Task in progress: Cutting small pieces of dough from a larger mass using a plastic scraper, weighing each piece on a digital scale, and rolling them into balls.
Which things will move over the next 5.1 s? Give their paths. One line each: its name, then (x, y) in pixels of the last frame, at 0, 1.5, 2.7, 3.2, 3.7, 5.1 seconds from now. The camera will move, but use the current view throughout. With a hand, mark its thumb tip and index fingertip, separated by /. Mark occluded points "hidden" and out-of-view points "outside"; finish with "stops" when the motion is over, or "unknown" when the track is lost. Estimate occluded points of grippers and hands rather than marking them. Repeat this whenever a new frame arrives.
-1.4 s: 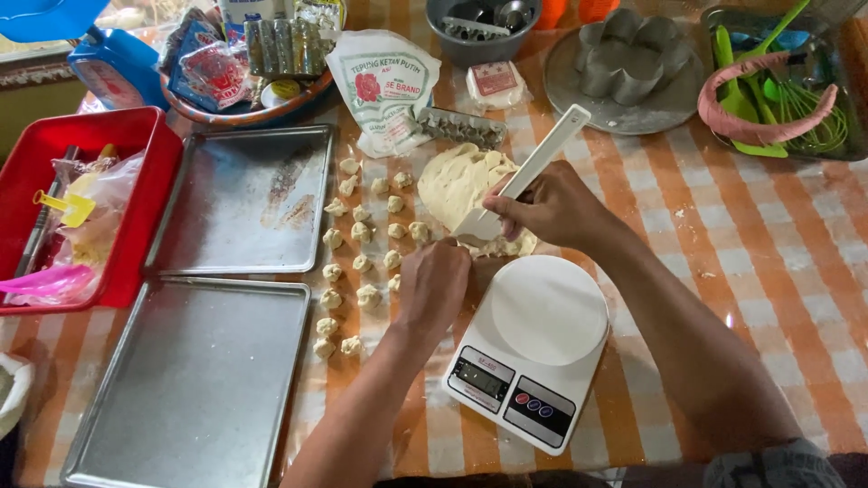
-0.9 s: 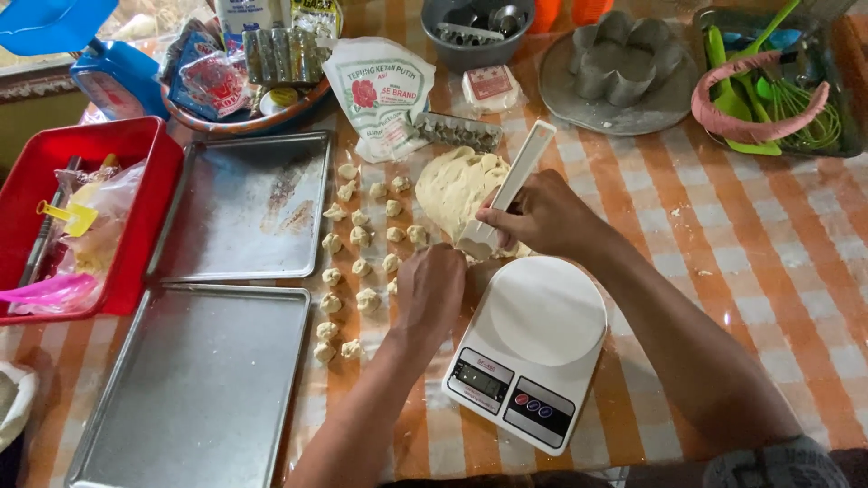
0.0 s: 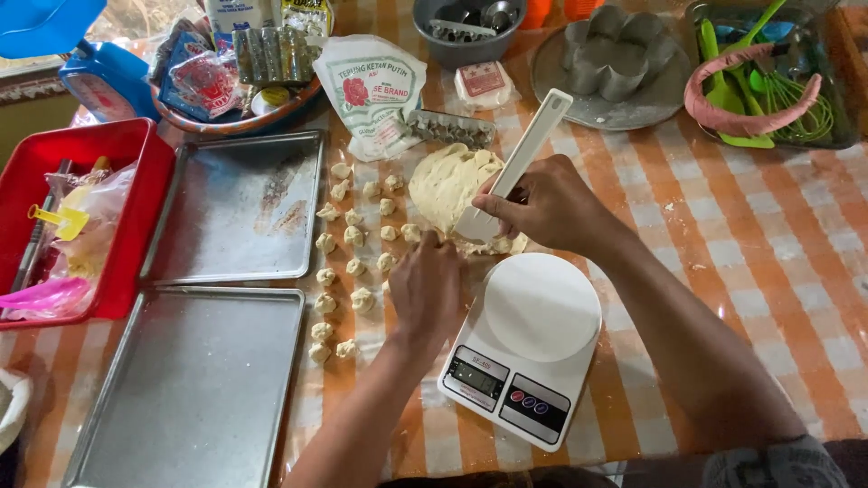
white plastic spatula: (517, 163) (497, 184) (543, 119) (518, 176) (505, 184) (510, 185)
small dough piece: hidden (459, 261) (442, 229) (445, 226) (449, 222) (535, 290)
left hand: (463, 259)/(454, 267) (445, 276)/(435, 279) (441, 241)/(436, 219) (444, 239)/(438, 217) (438, 214)/(445, 228) (470, 263)/(459, 258)
right hand: (482, 203)/(482, 197) (462, 218)/(462, 216) (529, 139)/(536, 160) (504, 197)/(516, 172) (499, 188)/(500, 162) (537, 287)/(532, 277)

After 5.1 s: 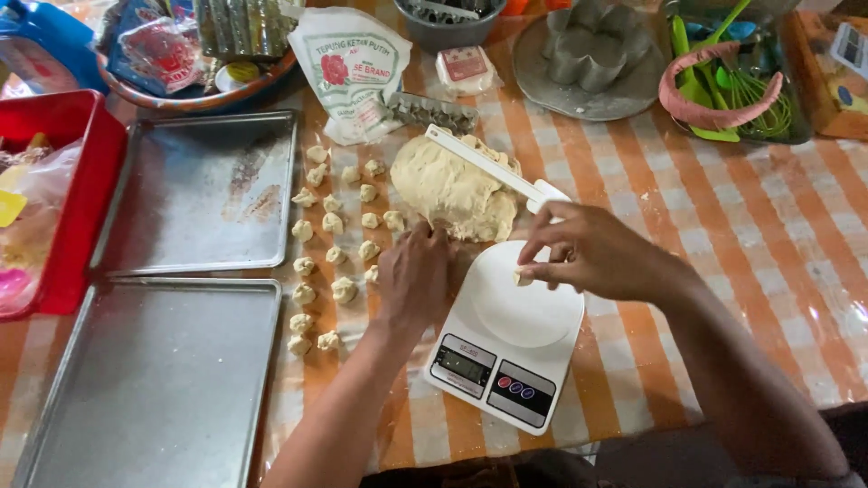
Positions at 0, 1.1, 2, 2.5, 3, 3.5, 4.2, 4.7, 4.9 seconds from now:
small dough piece: (522, 278) (523, 287) (523, 287) (523, 287) (523, 287) (524, 288) (501, 253) (373, 179) (328, 153)
left hand: (456, 252)/(445, 247) (466, 247)/(439, 249) (461, 247)/(438, 249) (462, 246)/(438, 250) (454, 254)/(438, 251) (435, 260)/(437, 245) (510, 258)/(508, 241) (355, 176)/(361, 161) (328, 150)/(332, 142)
right hand: (528, 275)/(522, 265) (540, 205)/(541, 223) (542, 205)/(545, 224) (541, 206)/(543, 221) (533, 219)/(534, 199) (529, 297)/(514, 282) (513, 245)/(521, 242) (554, 199)/(544, 182) (537, 207)/(540, 175)

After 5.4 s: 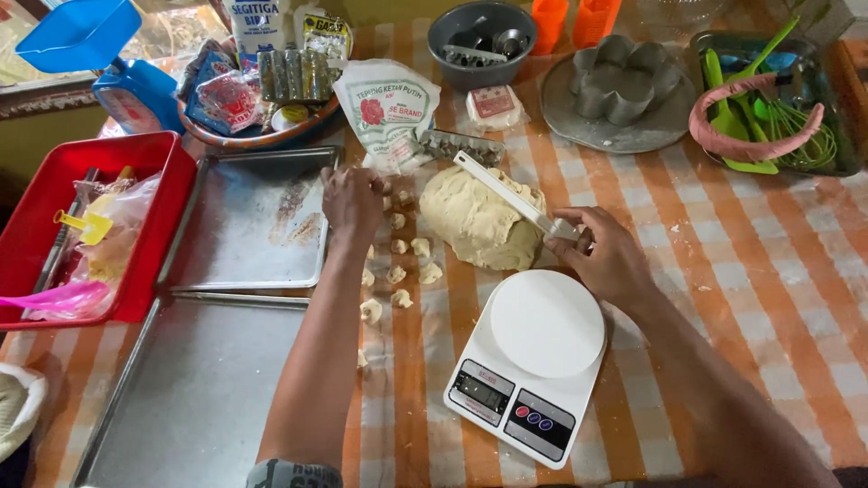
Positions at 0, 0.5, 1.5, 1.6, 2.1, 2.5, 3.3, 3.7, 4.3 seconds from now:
white plastic spatula: (518, 199) (571, 178) (584, 141) (583, 147) (528, 184) (507, 205) (501, 204) (509, 164) (554, 170)
left hand: (374, 186)/(376, 189) (378, 177)/(371, 171) (492, 245)/(478, 264) (488, 252)/(470, 269) (470, 281)/(469, 286) (461, 293)/(461, 287) (449, 302)/(454, 294) (471, 269)/(462, 289) (484, 282)/(468, 254)
right hand: (548, 240)/(557, 211) (568, 229)/(577, 217) (534, 196)/(539, 202) (532, 199)/(537, 204) (496, 232)/(507, 246) (481, 253)/(490, 253) (485, 255)/(498, 261) (507, 226)/(513, 219) (501, 222)/(523, 225)

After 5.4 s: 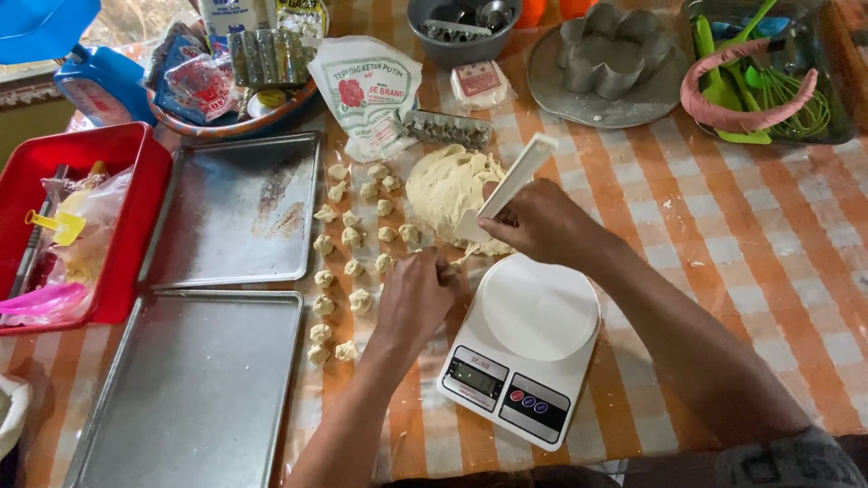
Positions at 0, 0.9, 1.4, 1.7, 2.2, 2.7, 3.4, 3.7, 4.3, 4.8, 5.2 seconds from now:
white plastic spatula: (505, 192) (464, 172) (459, 186) (459, 186) (459, 186) (459, 186) (459, 186) (456, 186) (452, 184) (449, 184) (475, 148)
small dough piece: (454, 267) (455, 243) (465, 231) (483, 220) (524, 283) (526, 285) (526, 285) (525, 288) (395, 288) (374, 324) (378, 321)
left hand: (455, 280)/(450, 281) (459, 249)/(455, 243) (463, 236)/(466, 234) (459, 246)/(459, 244) (454, 271)/(452, 278) (464, 274)/(457, 280) (462, 272)/(453, 277) (551, 296)/(531, 268) (399, 294)/(402, 276) (391, 328)/(378, 320) (403, 292)/(384, 290)
right hand: (486, 227)/(489, 222) (506, 203)/(492, 189) (474, 248)/(453, 223) (476, 225)/(477, 219) (540, 276)/(523, 272) (521, 241)/(515, 240) (516, 237)/(518, 236) (488, 223)/(503, 190) (488, 219)/(500, 190) (489, 221)/(509, 192) (503, 200)/(512, 189)

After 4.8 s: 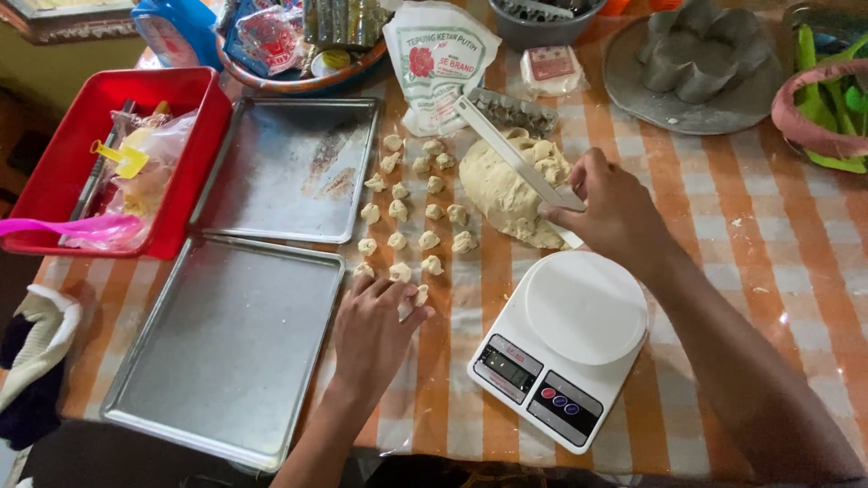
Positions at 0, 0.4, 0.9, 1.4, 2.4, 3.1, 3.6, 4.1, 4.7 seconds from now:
white plastic spatula: (523, 168) (557, 133) (627, 104) (623, 124) (546, 186) (560, 186) (551, 187) (548, 208) (582, 185)
left hand: (428, 307)/(416, 297) (448, 273)/(429, 269) (547, 226)/(521, 240) (520, 257)/(512, 259) (509, 253)/(512, 262) (490, 268)/(492, 257) (510, 264)/(501, 267) (501, 268)/(492, 269) (500, 257)/(510, 250)
right hand: (544, 214)/(571, 187) (565, 194)/(575, 184) (575, 175)/(581, 161) (545, 189)/(561, 199) (514, 233)/(530, 238) (522, 238)/(555, 246) (517, 241)/(547, 249) (511, 243)/(550, 255) (529, 225)/(561, 230)

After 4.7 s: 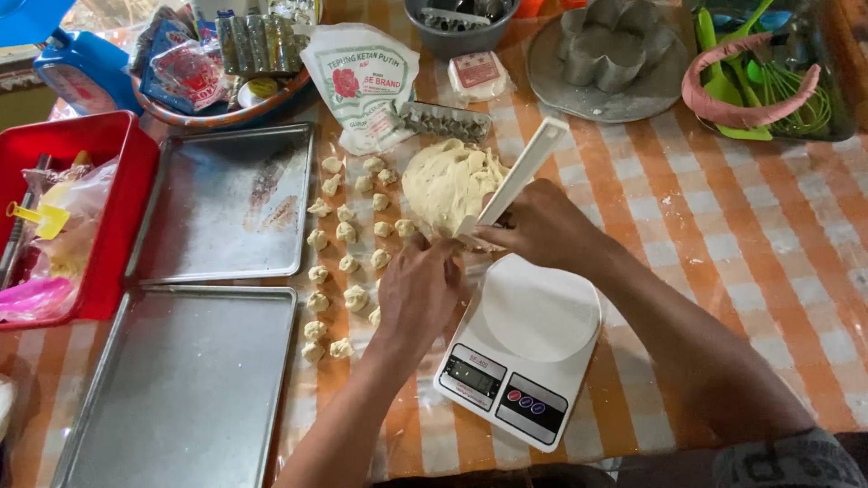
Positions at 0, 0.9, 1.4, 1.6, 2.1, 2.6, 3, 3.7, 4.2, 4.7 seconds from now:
white plastic spatula: (510, 187) (538, 134) (453, 172) (447, 168) (451, 187) (451, 187) (451, 187) (458, 187) (514, 93) (514, 92)
small dough piece: hidden (448, 237) (448, 230) (452, 225) (482, 226) (534, 290) stops
left hand: (450, 265)/(459, 257) (453, 248)/(451, 241) (450, 229)/(440, 221) (441, 222)/(437, 223) (443, 235)/(455, 210) (458, 245)/(461, 242) (460, 277)/(453, 282) stops
right hand: (470, 231)/(502, 232) (478, 206)/(515, 218) (486, 211)/(490, 178) (468, 227)/(469, 192) (487, 233)/(492, 233) (552, 289)/(529, 280) (525, 202)/(531, 197) (519, 206)/(514, 198) (521, 165)/(526, 160) (516, 164)/(520, 156)

